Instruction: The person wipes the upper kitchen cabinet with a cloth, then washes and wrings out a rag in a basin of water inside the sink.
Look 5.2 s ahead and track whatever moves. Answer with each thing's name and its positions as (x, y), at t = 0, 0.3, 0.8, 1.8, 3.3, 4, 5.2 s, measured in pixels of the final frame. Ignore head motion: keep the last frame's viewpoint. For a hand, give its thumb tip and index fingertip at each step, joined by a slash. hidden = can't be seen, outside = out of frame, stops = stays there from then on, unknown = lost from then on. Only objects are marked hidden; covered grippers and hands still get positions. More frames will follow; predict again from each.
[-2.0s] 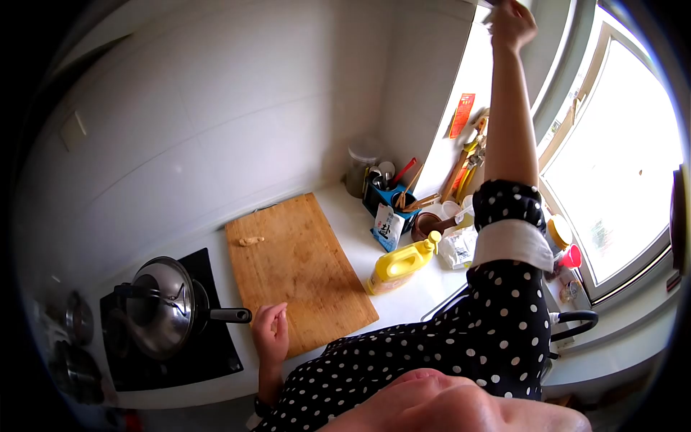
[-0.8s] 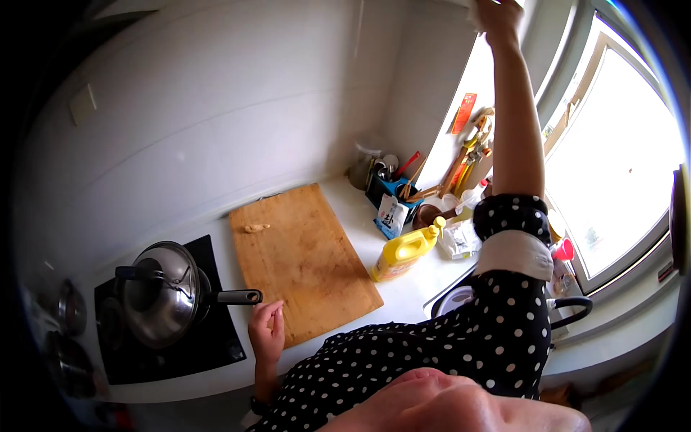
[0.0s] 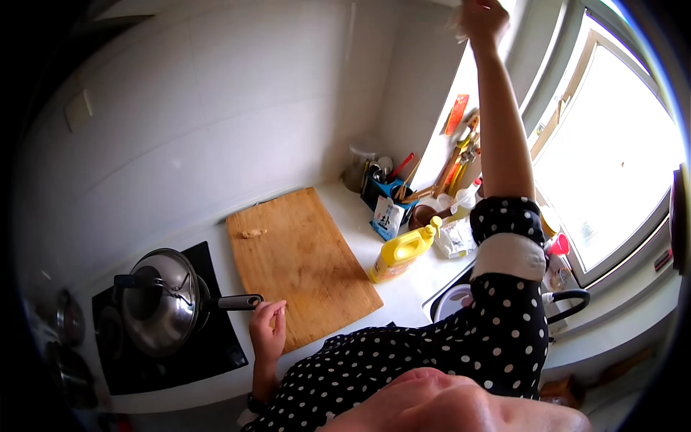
small white wiping cloth: (460, 22) (461, 6) (456, 3) (449, 9) (451, 296) (481, 291) (431, 246)
left hand: (281, 310)/(282, 304) (281, 310)/(282, 305) (279, 314)/(280, 308) (283, 308)/(284, 303) (453, 262)/(454, 269) (469, 295)/(467, 293) (438, 211)/(437, 221)
right hand: outside outside outside outside (472, 314)/(469, 310) (491, 285)/(480, 279) (441, 241)/(434, 234)

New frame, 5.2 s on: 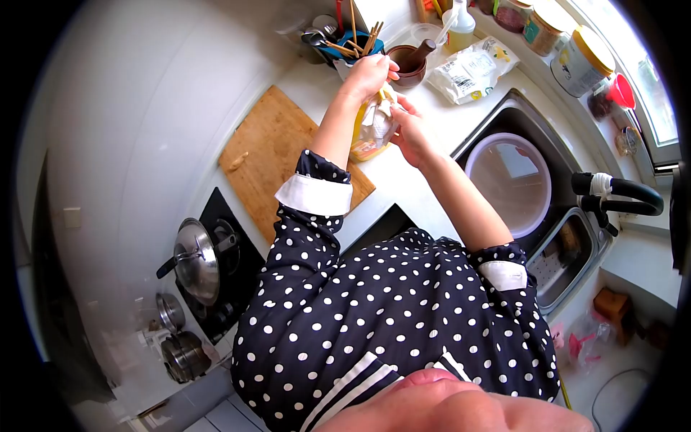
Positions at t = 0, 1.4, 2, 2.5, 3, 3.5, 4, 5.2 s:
small white wiping cloth: (380, 113) (197, 218) hidden hidden hidden hidden hidden hidden
left hand: (386, 57)/(396, 70) (208, 238)/(199, 217) (216, 276)/(211, 269) (223, 264)/(219, 257) (226, 255)/(223, 249) (231, 240)/(230, 234) (237, 224)/(236, 216) (231, 243)/(231, 236)
right hand: (391, 103)/(383, 94) (204, 226)/(198, 216) unknown

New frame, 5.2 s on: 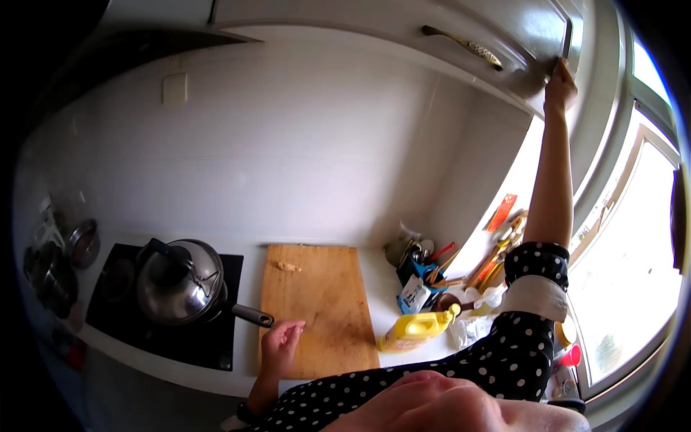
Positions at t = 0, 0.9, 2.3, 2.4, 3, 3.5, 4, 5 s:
small white wiping cloth: (554, 68) (525, 38) outside outside hidden hidden outside hidden
left hand: (300, 328)/(303, 323) (263, 335)/(267, 329) (229, 345)/(232, 340) (223, 347)/(226, 342) (196, 362)/(197, 358) (193, 369)/(195, 364) (205, 373)/(207, 368) (209, 353)/(211, 349)
right hand: (556, 63)/(558, 54) (527, 26)/(534, 30) outside outside outside outside outside outside

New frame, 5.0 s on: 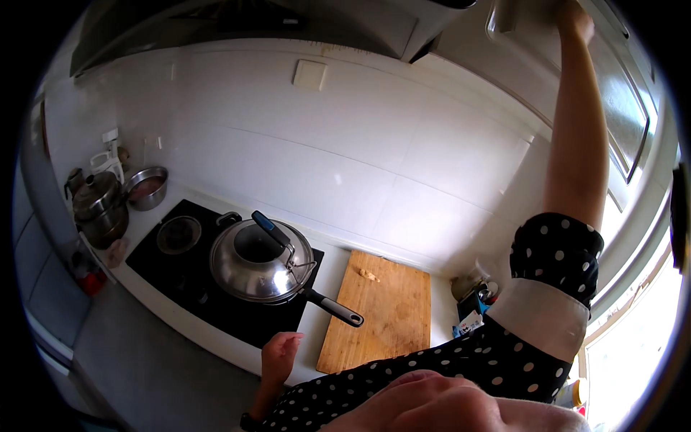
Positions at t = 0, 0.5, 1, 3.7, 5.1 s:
left hand: (297, 339)/(300, 335) (273, 330)/(277, 326) (308, 329)/(312, 325) (404, 339)/(408, 337) unknown
right hand: outside outside outside (642, 138)/(637, 137) unknown

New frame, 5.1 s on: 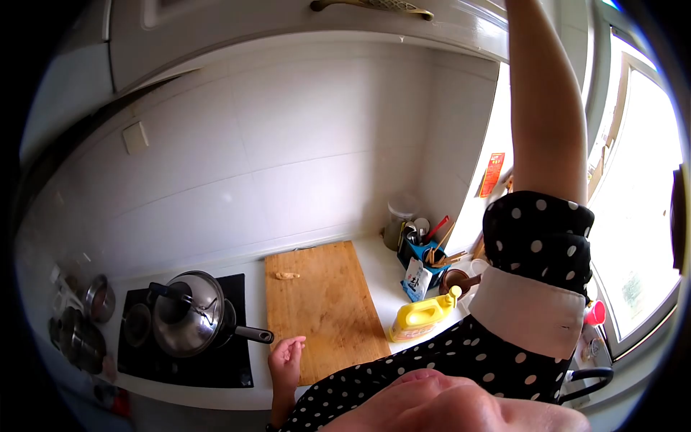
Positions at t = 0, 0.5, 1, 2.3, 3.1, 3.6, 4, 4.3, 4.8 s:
small white wiping cloth: hidden (530, 41) hidden (528, 21) (541, 52) (523, 62) (516, 69) (524, 58) (388, 50)

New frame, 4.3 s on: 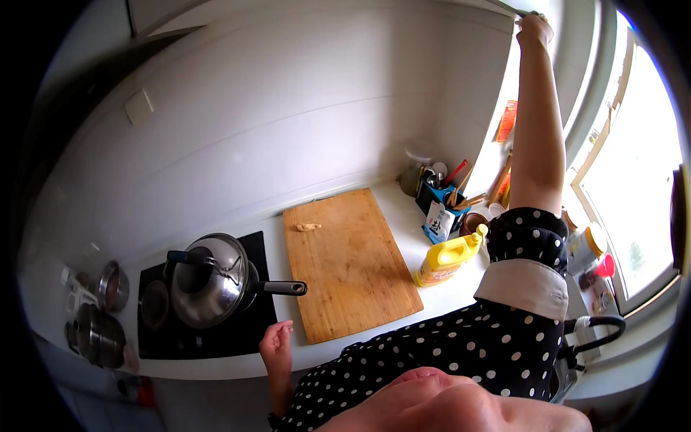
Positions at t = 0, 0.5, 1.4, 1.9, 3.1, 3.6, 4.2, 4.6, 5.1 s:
small white wiping cloth: (537, 17) outside hidden hidden (544, 28) (386, 282) (427, 356) (461, 356) (455, 338)
left hand: (286, 327)/(288, 321) (290, 315)/(292, 309) (258, 341)/(260, 335) (265, 338)/(268, 332) (300, 328)/(303, 323) (337, 315)/(346, 306) (436, 342)/(443, 337) (471, 337)/(472, 342) (458, 338)/(458, 327)
right hand: (524, 17)/(526, 16) outside (204, 15)/(164, 12) (180, 23)/(137, 19) (545, 26)/(540, 15) (397, 275)/(386, 262) (452, 380)/(454, 372) (509, 428)/(511, 425) (504, 401)/(505, 398)

